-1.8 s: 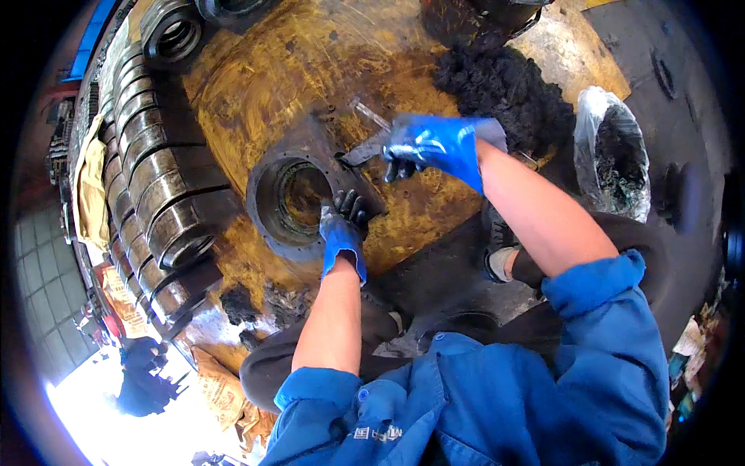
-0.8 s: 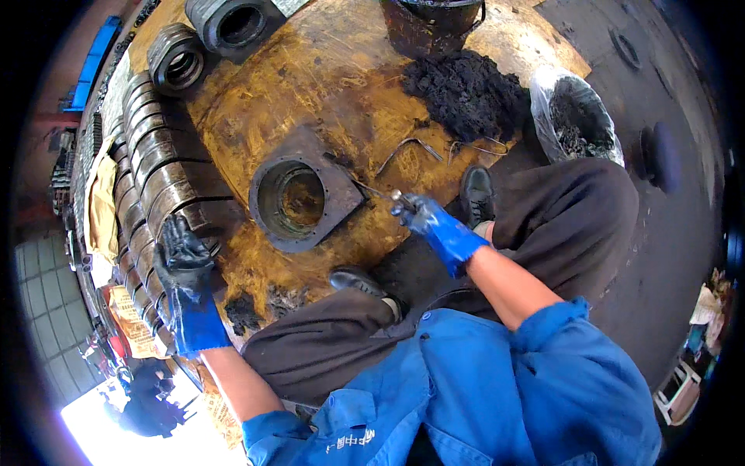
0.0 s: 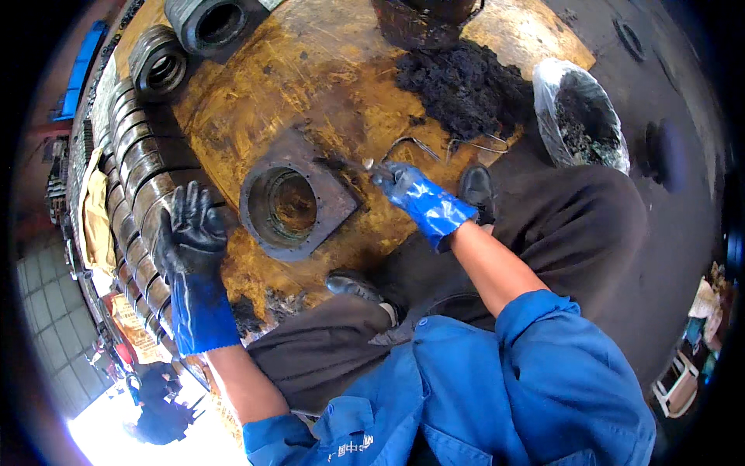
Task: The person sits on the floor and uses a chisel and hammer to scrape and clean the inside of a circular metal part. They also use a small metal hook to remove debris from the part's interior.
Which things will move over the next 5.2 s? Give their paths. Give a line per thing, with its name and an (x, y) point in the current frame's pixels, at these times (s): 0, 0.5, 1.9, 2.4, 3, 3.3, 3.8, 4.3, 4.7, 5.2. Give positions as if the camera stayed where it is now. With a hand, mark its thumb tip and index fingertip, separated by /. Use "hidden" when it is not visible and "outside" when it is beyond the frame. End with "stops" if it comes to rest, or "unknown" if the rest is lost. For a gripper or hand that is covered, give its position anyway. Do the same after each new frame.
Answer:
flat steel scraper with T-handle: (360, 170) (365, 148) (209, 186) (186, 244) (234, 224) (279, 215) (300, 218) stops
rectangular metal trowel: hidden hidden hidden (563, 234) (554, 213) (554, 195) (383, 114) (350, 179) (331, 167) (322, 161)
left hand: (163, 217)/(181, 192) (243, 184)/(266, 172) (233, 126)/(265, 109) (187, 252)/(194, 225) (259, 215)/(268, 208) (302, 214)/(314, 212) (312, 207)/(325, 200) (311, 211)/(326, 207) stops
right hand: (376, 180)/(374, 179) (396, 163)/(391, 159) (235, 164)/(239, 156) (567, 187)/(572, 177) (559, 220)/(562, 215) (571, 204)/(572, 190) (415, 110)/(403, 103) (367, 175)/(362, 172) (353, 161)/(341, 160) (343, 147)/(339, 144)

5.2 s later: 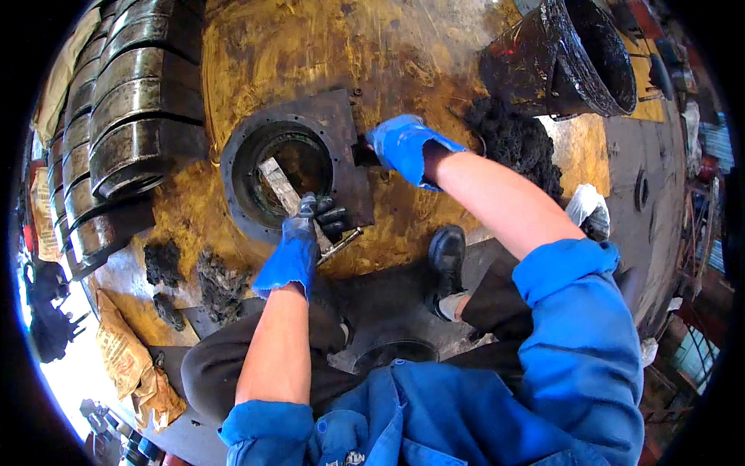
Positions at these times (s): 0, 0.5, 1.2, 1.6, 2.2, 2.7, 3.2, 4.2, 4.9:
rectangular metal trowel: (364, 151) (350, 85) (353, 90) (363, 112) (393, 131) (394, 178) (391, 195) (401, 204) (406, 135)
right hand: (390, 148)/(384, 140) (365, 82)/(367, 80) (366, 88)/(371, 86) (379, 121)/(383, 119) (403, 121)/(411, 120) (397, 155)/(403, 149) (390, 209)/(389, 203) (413, 209)/(404, 201) (406, 119)/(416, 117)

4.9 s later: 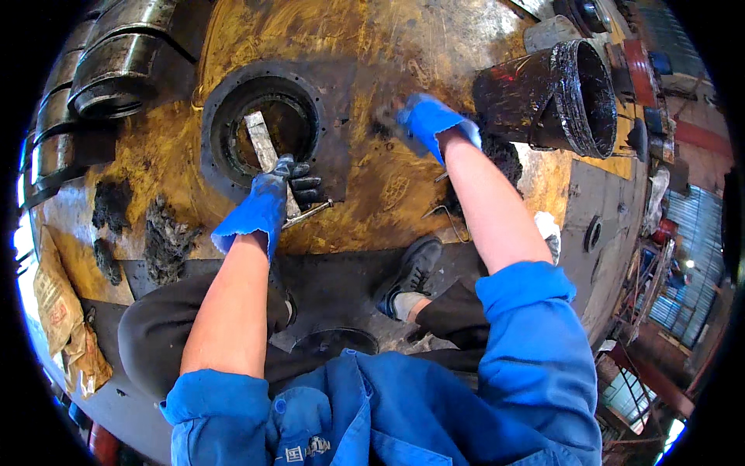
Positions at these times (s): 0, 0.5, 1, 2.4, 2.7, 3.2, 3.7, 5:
flat steel scraper with T-handle: (269, 161) (271, 161) (267, 162) (268, 161) (267, 164) (256, 149) (223, 164) (247, 180)
rectangular metal trowel: (397, 123) (398, 177) (400, 189) (540, 15) (574, 254) (513, 323) (444, 312) hidden
bent metal hook rod: (457, 154) (457, 154) (457, 154) (457, 154) (457, 154) (457, 154) (457, 154) (417, 135)
left hand: (288, 154)/(307, 165) (288, 155)/(308, 165) (286, 155)/(303, 166) (281, 157)/(299, 166) (278, 153)/(294, 157) (271, 132)/(297, 127) (242, 155)/(265, 142) (260, 166)/(276, 175)
right hand: (399, 111)/(407, 112) (417, 171)/(408, 174) (419, 194)/(404, 187) (567, 19)/(546, 15) (588, 260)/(575, 251) (527, 315)/(515, 316) (460, 310)/(464, 305) (416, 178)/(415, 177)

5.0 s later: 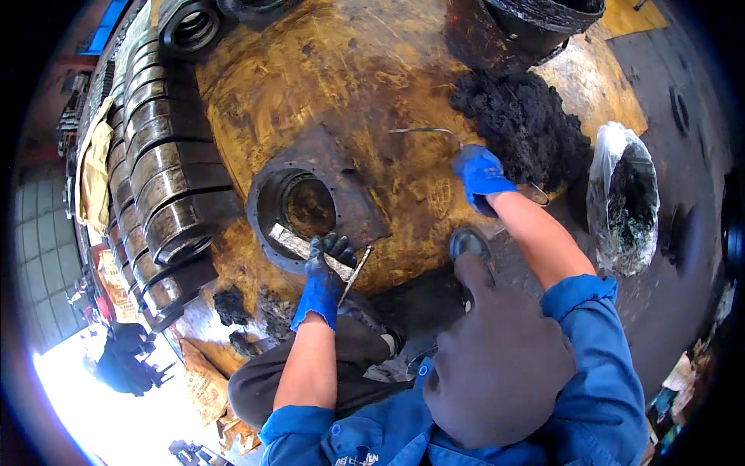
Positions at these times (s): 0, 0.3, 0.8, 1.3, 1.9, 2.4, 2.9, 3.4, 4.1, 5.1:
flat steel scraper with T-handle: (311, 253) (311, 254) (309, 249) (313, 243) (321, 238) (321, 235) (319, 240) (321, 241) (327, 234) (320, 238)
bent metal hook rod: (436, 130) (401, 139) (396, 136) (372, 146) (369, 150) (374, 144) (363, 156) (377, 144) (418, 172) (410, 171)
left hand: (316, 237)/(333, 237) (314, 239)/(331, 239) (317, 238)/(330, 243) (322, 230)/(341, 232) (326, 226)/(343, 223) (324, 222)/(341, 219) (325, 227)/(345, 224) (329, 228)/(349, 227) (335, 224)/(355, 225) (325, 226)/(346, 226)
right hand: (464, 168)/(465, 167) (432, 182)/(432, 177) (430, 190)/(427, 168) (391, 166)/(399, 158) (381, 150)/(387, 152) (387, 147)/(394, 151) (369, 156)/(378, 159) (393, 143)/(399, 150) (440, 172)/(443, 174) (430, 171)/(434, 172)

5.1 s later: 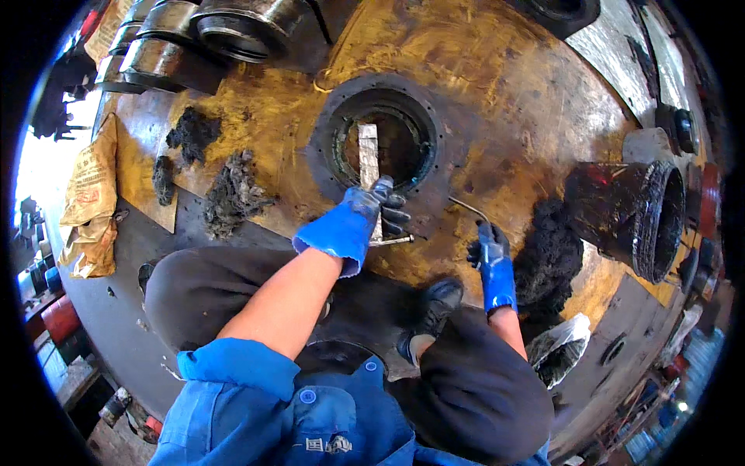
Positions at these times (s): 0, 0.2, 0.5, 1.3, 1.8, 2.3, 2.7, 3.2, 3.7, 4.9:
flat steel scraper with T-handle: (370, 178) (374, 177) (364, 177) (366, 178) (361, 175) (363, 173) (358, 173) (359, 174) (350, 170) (417, 247)
bent metal hook rod: (473, 209) (463, 204) (455, 201) (448, 201) (464, 208) (450, 199) (438, 195) (451, 198) (553, 269) hidden
left hand: (390, 177)/(399, 194) (394, 172)/(401, 188) (383, 175)/(391, 190) (388, 176)/(397, 192) (383, 182)/(390, 192) (383, 176)/(390, 192) (377, 174)/(386, 194) (376, 172)/(381, 190) (366, 165)/(378, 183) (480, 169)/(535, 157)
right hand: (483, 224)/(478, 225) (466, 214)/(464, 215) (459, 211)/(456, 214) (453, 206)/(446, 216) (469, 219)/(462, 230) (459, 210)/(453, 225) (433, 212)/(439, 218) (446, 218)/(446, 215) (533, 284)/(525, 280) (543, 346)/(481, 298)

